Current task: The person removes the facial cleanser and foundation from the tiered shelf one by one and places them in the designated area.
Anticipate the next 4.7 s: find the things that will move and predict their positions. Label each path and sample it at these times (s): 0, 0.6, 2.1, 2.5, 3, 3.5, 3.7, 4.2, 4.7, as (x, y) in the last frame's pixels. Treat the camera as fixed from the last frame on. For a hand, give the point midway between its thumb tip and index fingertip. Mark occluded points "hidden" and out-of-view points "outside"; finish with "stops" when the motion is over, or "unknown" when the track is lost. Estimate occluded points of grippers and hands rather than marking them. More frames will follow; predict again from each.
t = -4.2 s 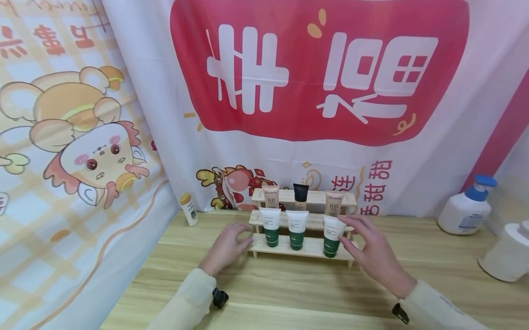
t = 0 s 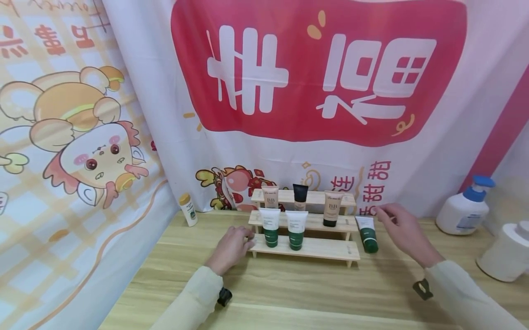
white and green cleanser tube: (296, 230) (296, 230) (299, 234) (331, 233) (382, 223) (392, 231) (391, 232) (392, 237) (391, 237)
right hand: (370, 209) (340, 219) (295, 224) (332, 223) (379, 207) (385, 214) (384, 218) (387, 225) (387, 215)

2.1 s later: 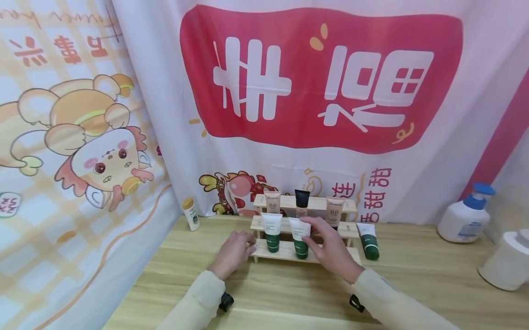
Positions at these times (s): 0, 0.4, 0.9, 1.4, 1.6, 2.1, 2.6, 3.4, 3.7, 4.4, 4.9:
white and green cleanser tube: (300, 238) (332, 237) (382, 228) (392, 236) (392, 237) stops
right hand: (297, 228) (333, 227) (380, 213) (386, 220) (385, 224) (388, 231) (388, 221) (358, 229) (323, 232) (273, 225) (273, 221)

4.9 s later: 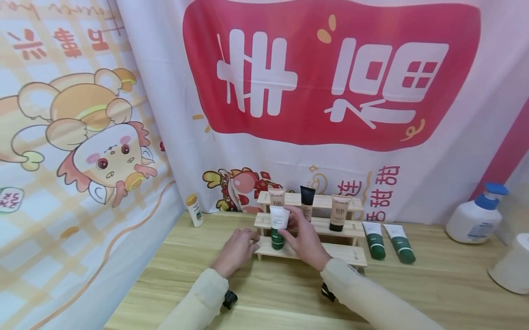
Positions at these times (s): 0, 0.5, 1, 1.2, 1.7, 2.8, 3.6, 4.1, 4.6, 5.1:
white and green cleanser tube: (279, 227) (292, 237) (363, 215) (394, 208) (425, 230) (427, 244) stops
beige BB cream tube: (338, 214) (338, 214) (338, 214) (338, 214) (338, 214) (338, 214) (338, 214) (337, 214) (346, 217) (377, 229)
right hand: (277, 219) (292, 227) (365, 207) (394, 195) (419, 213) (420, 223) (343, 203) (335, 205) (343, 206) (374, 218)

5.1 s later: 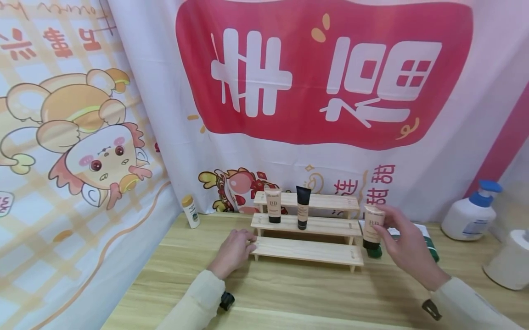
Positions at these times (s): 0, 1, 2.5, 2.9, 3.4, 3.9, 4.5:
beige BB cream tube: (373, 228) (387, 285) (388, 290) stops
black and beige foundation tube: (303, 207) (303, 207) (303, 207) (303, 207) (303, 207) (314, 209) (370, 232)
right hand: (370, 217) (373, 265) (330, 215) (303, 202) (297, 199) (309, 198) (361, 217)

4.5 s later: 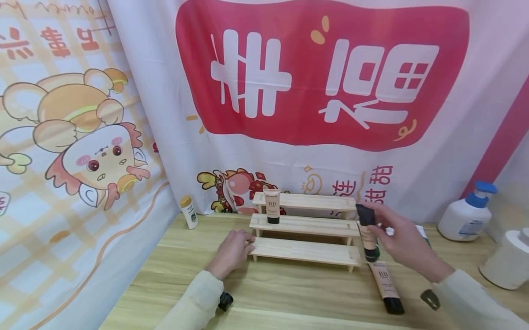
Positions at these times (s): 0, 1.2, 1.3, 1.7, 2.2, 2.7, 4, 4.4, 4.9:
black and beige foundation tube: (368, 233) (419, 296) (420, 296) (421, 296) (410, 287) stops
beige BB cream tube: (272, 206) (272, 206) (272, 206) (272, 206) (272, 206) (272, 206) (272, 207) (275, 210) (334, 208)
right hand: (360, 217) (397, 274) (399, 275) (403, 276) (395, 268) (346, 238) (268, 201) (272, 201) (332, 200)

